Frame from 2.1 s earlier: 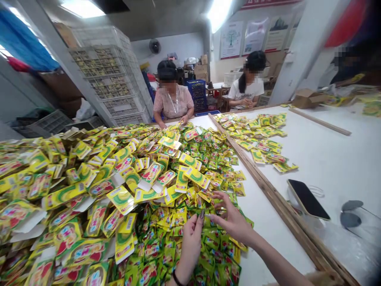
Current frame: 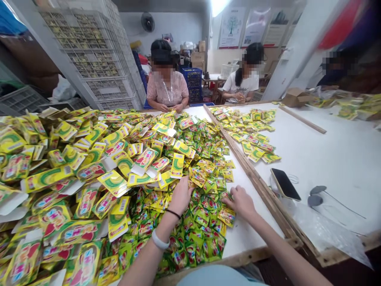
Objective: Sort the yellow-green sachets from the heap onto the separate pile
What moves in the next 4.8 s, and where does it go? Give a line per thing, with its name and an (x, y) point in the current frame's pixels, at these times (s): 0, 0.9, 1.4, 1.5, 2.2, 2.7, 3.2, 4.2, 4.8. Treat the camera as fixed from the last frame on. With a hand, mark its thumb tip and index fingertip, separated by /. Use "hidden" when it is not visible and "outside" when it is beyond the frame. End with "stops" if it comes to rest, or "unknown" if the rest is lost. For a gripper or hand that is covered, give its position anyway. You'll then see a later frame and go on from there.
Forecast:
yellow printed carton: (177, 165) (177, 165) (180, 157) (190, 164) (205, 209) (211, 233) (214, 229) hidden hidden
yellow-green sachets: (227, 199) (206, 193) (218, 210) (221, 207) (211, 202) hidden hidden hidden hidden
left hand: (192, 187)/(191, 176) (197, 189)/(201, 188) (183, 168)/(192, 155) (191, 172)/(197, 160) (216, 217)/(217, 211) (219, 253)/(226, 227) (219, 253)/(222, 216) (200, 196)/(199, 196) (199, 200)/(202, 192)
right hand: (224, 194)/(232, 194) (207, 194)/(205, 190) (219, 213)/(218, 215) (221, 208)/(220, 209) (220, 209)/(211, 207) (219, 242)/(218, 249) (223, 244)/(216, 248) (215, 200)/(219, 198) (213, 198)/(208, 192)

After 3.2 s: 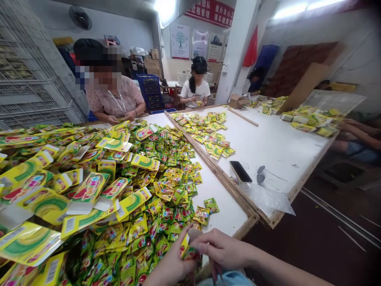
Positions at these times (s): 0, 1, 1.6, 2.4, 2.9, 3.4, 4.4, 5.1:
yellow printed carton: (133, 203) (133, 203) (133, 203) (160, 242) (170, 251) (205, 164) hidden hidden
yellow printed carton: (88, 191) (88, 191) (88, 191) (88, 191) (88, 191) (88, 191) (93, 190) (149, 219)
yellow-green sachets: hidden (176, 214) (179, 208) (165, 226) hidden hidden hidden hidden
yellow-green sachets: hidden hidden hidden hidden hidden hidden (189, 215) (181, 208)
left hand: (196, 269)/(195, 225) (168, 213)/(169, 213) (168, 218)/(170, 208) (180, 245)/(174, 232) (187, 265)/(185, 231) (162, 211)/(156, 206) (103, 192)/(76, 180) (153, 217)/(161, 202)
right hand: (196, 259)/(191, 266) (184, 212)/(188, 208) (182, 210)/(177, 205) (172, 225)/(164, 223) (184, 242)/(181, 249) (202, 173)/(205, 159) (191, 218)/(191, 219) (186, 205)/(182, 208)

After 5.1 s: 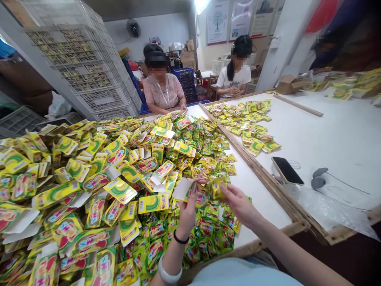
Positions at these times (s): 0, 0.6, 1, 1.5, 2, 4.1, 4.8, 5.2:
yellow printed carton: (192, 191) (206, 215) (209, 225) hidden hidden hidden hidden hidden
yellow printed carton: hidden hidden hidden hidden hidden (186, 197) (202, 217) (213, 215)
yellow-green sachets: (218, 189) (210, 210) hidden hidden hidden hidden hidden hidden
yellow-green sachets: hidden hidden hidden hidden (194, 186) (216, 196) hidden hidden
left hand: (196, 190)/(201, 180) (221, 227)/(219, 213) (223, 244)/(223, 214) (182, 209)/(184, 194) (180, 194)/(179, 190) (187, 194)/(191, 188) (213, 226)/(214, 207) (230, 234)/(224, 198)
right hand: (223, 188)/(220, 190) (217, 213)/(212, 219) (221, 228)/(220, 236) (208, 175)/(204, 167) (199, 184)/(200, 186) (213, 197)/(211, 191) (219, 216)/(208, 218) (219, 221)/(220, 228)

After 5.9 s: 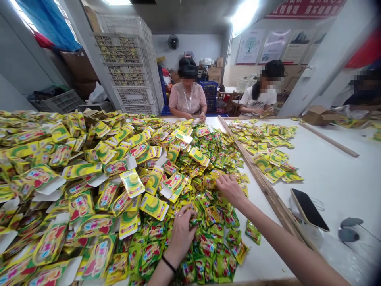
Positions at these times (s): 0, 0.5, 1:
yellow sachet: (213, 180) (212, 211) (211, 207)
green sachet: (193, 220) (199, 204) (200, 204)
left hand: (198, 220)/(198, 216) (205, 202)/(202, 201) (204, 202)/(203, 198)
right hand: (222, 183)/(217, 184) (218, 209)/(221, 215) (214, 210)/(215, 204)

